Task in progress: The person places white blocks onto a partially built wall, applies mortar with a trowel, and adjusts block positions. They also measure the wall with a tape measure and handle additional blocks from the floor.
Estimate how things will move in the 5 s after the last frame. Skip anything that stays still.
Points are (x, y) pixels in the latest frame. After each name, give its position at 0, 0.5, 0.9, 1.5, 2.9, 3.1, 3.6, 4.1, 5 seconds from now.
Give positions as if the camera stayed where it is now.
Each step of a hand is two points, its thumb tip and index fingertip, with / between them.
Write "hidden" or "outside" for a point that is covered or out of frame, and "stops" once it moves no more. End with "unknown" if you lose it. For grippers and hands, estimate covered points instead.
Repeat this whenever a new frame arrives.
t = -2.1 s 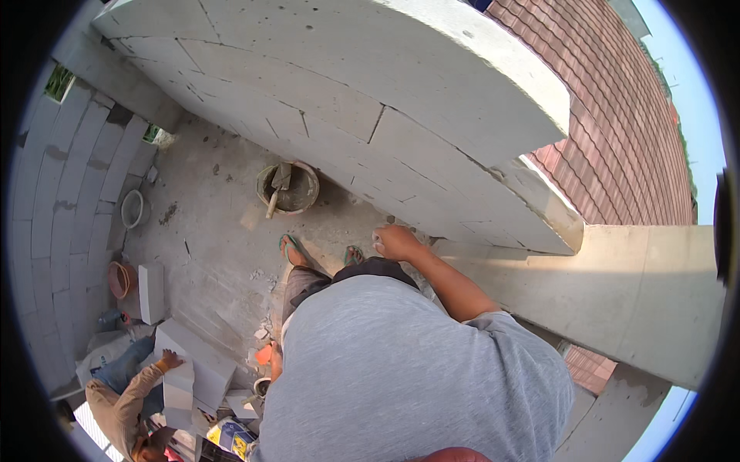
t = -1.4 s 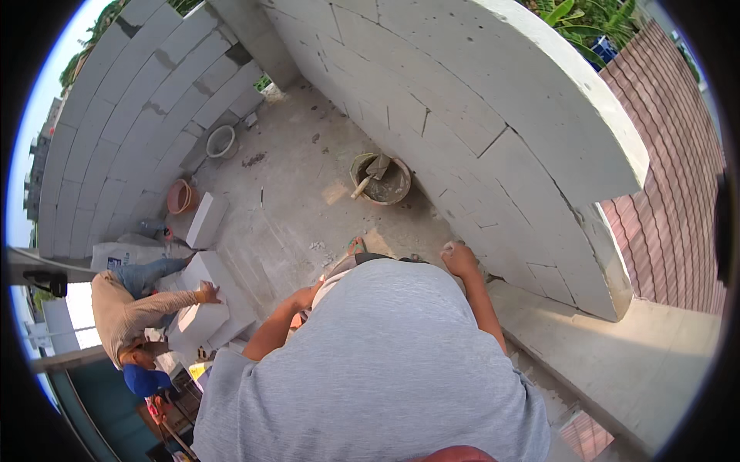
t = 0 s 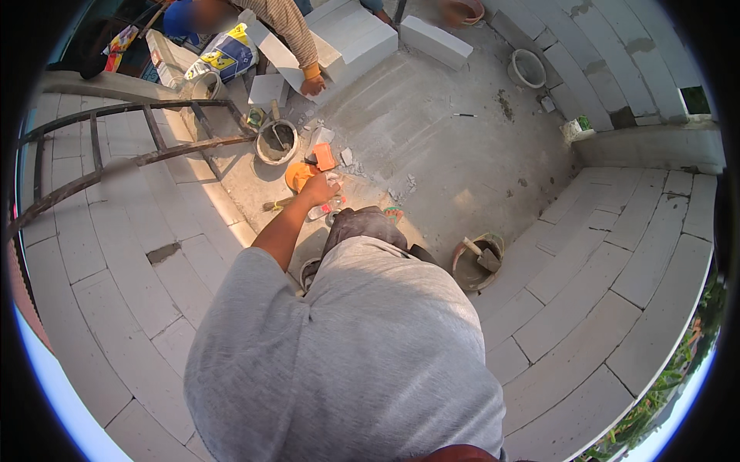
black and orange tape measure: hidden hidden hidden hidden (437, 24) (437, 24) (437, 24) (435, 30) outside
left hand: (343, 187)/(334, 181) (324, 295)/(317, 296) (328, 288)/(321, 287) (307, 264)/(302, 266) (416, 81)/(406, 98) (429, 59)/(410, 78) (451, 54)/(420, 64) (448, 39)/(432, 58) outside/(454, 10)
right hand: (456, 321)/(459, 322) (515, 266)/(516, 265) (472, 270)/(476, 268) (477, 241)/(481, 235) (484, 86)/(487, 85) (491, 72)/(493, 71) (452, 29)/(454, 25) (438, 37)/(437, 29) (492, 2)/outside

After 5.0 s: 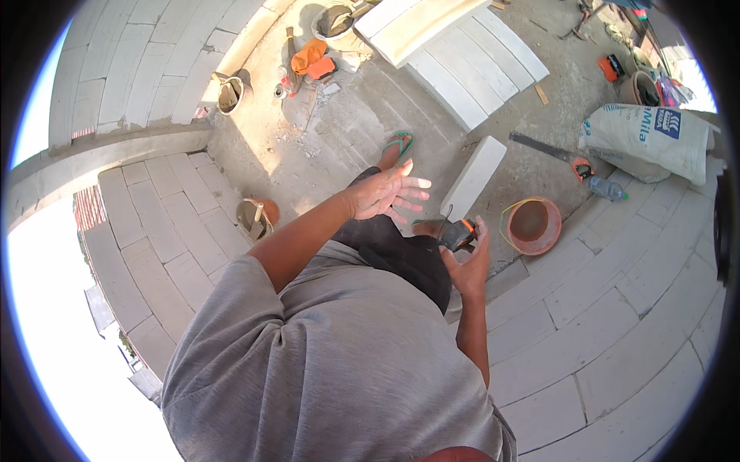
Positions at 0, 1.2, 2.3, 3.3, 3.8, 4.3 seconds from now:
black and orange tape measure: (458, 234) (190, 165) (140, 247) (107, 268) (103, 265) (122, 263)
left hand: (407, 158)/(427, 187) (190, 162)/(196, 159) (147, 239)/(152, 243) (117, 266)/(115, 276) (117, 266)/(115, 277) (123, 255)/(124, 267)
right hand: (445, 249)/(479, 219) (199, 151)/(207, 148) (123, 204)/(130, 205) (93, 198)/(97, 198) (93, 197)/(96, 197) (90, 193)/(94, 195)

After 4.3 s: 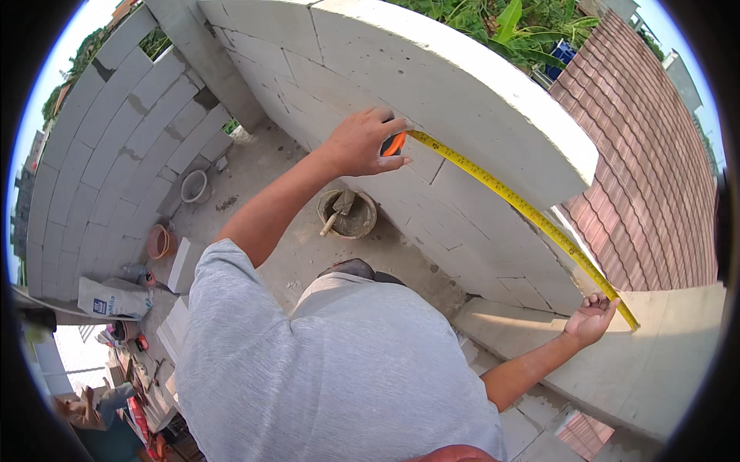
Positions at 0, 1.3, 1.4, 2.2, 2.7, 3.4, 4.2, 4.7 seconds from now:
black and orange tape measure: (392, 143) (198, 225) (196, 222) (184, 212) (186, 228) (193, 226) stops
left hand: (398, 163)/(399, 132) (183, 223)/(201, 219) (181, 223)/(200, 218) (178, 242)/(189, 244) (202, 260)/(209, 262) (213, 257)/(219, 259) stops
right hand: (616, 296)/(606, 287) (190, 229)/(195, 220) (188, 228)/(194, 220) (184, 215)/(187, 215) (184, 232)/(188, 230) (192, 227)/(194, 227) stops

